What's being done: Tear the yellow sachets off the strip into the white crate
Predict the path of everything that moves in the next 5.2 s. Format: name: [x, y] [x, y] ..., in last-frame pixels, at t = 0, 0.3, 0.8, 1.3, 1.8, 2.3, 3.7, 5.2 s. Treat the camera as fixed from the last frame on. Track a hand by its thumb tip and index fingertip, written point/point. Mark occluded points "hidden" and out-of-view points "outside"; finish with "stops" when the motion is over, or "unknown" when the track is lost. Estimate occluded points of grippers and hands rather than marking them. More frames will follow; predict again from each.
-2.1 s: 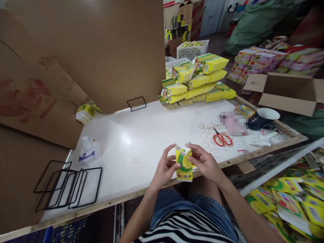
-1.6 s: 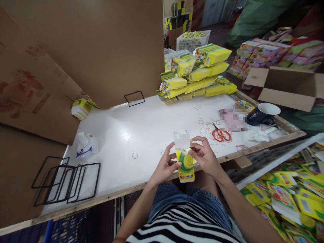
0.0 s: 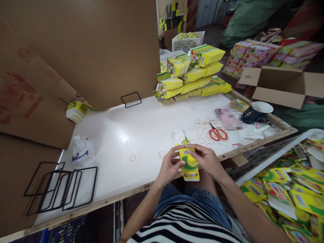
yellow-green paper carton: [184, 140] [184, 140] [187, 147] [184, 147] [177, 156] [175, 159] [180, 167] hidden
left hand: [189, 162]/[185, 148] [186, 159]/[189, 154] [184, 163]/[189, 160] [179, 155]/[178, 151] [178, 155]/[181, 153] [176, 159]/[180, 152] [183, 167]/[176, 150] [188, 163]/[193, 159]
right hand: [189, 151]/[184, 147] [233, 155]/[232, 153] [192, 149]/[193, 147] [191, 147]/[193, 147] [181, 157]/[181, 155] [182, 157]/[179, 151] [188, 155]/[185, 154] [209, 152]/[211, 149]

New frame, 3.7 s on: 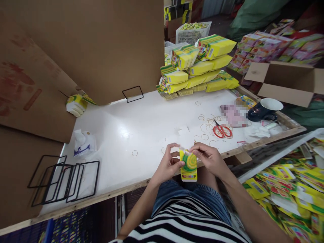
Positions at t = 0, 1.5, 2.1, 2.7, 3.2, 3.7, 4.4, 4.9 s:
yellow-green paper carton: [192, 143] [192, 143] [191, 140] [184, 150] [186, 149] [189, 159] [187, 156] [191, 157]
left hand: [187, 164]/[180, 147] [191, 160]/[195, 155] [184, 151]/[182, 147] [181, 148]/[183, 145] [184, 153]/[175, 139] [187, 160]/[181, 143] [186, 156]/[183, 144] [191, 157]/[187, 144]
right hand: [192, 151]/[188, 151] [212, 149]/[214, 146] [197, 143]/[199, 142] [189, 151]/[187, 149] [190, 150]/[191, 140] [193, 145]/[189, 141] [187, 151]/[185, 145] [192, 148]/[190, 144]

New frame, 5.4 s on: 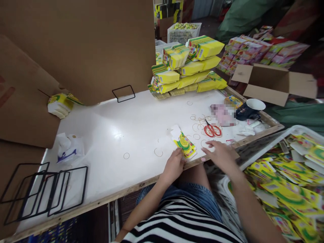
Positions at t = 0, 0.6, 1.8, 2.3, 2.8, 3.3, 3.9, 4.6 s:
yellow-green paper carton: [185, 144] [184, 145] [174, 150] [179, 155] [182, 164] [178, 157] [177, 154] [179, 154]
left hand: [186, 161]/[188, 155] [184, 161]/[188, 158] [173, 147]/[173, 144] [177, 156]/[170, 139] [181, 162]/[177, 153] [178, 158]/[172, 143] [174, 159]/[174, 147] [177, 158]/[176, 145]
right hand: [211, 149]/[214, 146] [188, 147]/[191, 144] [181, 153]/[181, 154] [183, 151]/[182, 139] [183, 151]/[181, 153] [185, 147]/[183, 135] [179, 155]/[176, 143] [181, 151]/[180, 142]

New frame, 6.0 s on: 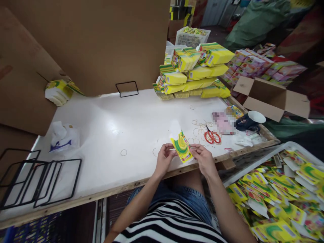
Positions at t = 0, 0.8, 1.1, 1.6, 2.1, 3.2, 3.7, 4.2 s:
yellow-green paper carton: [182, 146] [174, 157] [174, 152] [178, 164] [177, 162] hidden hidden hidden
bundle of flat yellow cartons: [186, 59] [186, 59] [186, 59] [186, 59] [186, 59] [186, 59] [175, 64] [170, 65]
left hand: [176, 150]/[174, 145] [175, 155]/[179, 147] [175, 151]/[173, 145] [178, 161]/[176, 148] [178, 160]/[177, 148] [172, 147]/[171, 138] [166, 149]/[171, 142] [169, 144]/[169, 140]
right hand: [189, 148]/[190, 147] [181, 157]/[180, 155] [181, 155]/[182, 157] [184, 155]/[181, 147] [190, 149]/[182, 148] [220, 131]/[223, 120] [165, 54]/[180, 46] [170, 75]/[181, 47]

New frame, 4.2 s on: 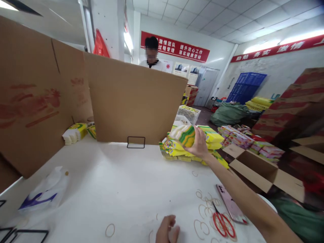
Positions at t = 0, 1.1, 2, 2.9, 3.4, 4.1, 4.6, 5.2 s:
bundle of flat yellow cartons: [183, 136] hidden outside outside [187, 242] outside [184, 240] [187, 240]
red-handled scissors: [222, 223] [222, 223] [225, 222] [236, 216] [232, 222] [226, 232] [233, 227] [233, 227]
right hand: [184, 144]/[193, 129] [206, 212]/[200, 213] [222, 224]/[229, 231] [229, 204]/[223, 220] unknown

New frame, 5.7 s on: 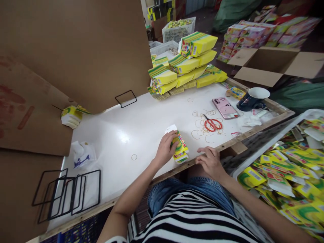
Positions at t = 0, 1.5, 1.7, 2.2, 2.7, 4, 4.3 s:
bundle of flat yellow cartons: [178, 145] [171, 152] stops
yellow-green paper carton: hidden [177, 141] [182, 142] [183, 159] [182, 157] [183, 150] [183, 147]
left hand: [178, 143]/[180, 137] [181, 158]/[174, 144] [176, 156]/[166, 141] [179, 155]/[188, 148] [179, 155]/[185, 148] [182, 146]/[181, 143] [181, 142]/[180, 146]
right hand: [197, 157]/[195, 162] [182, 145]/[181, 141] [188, 144]/[190, 141] [189, 153]/[188, 140] [191, 150]/[188, 146] [186, 146]/[186, 151] [187, 145]/[190, 152]

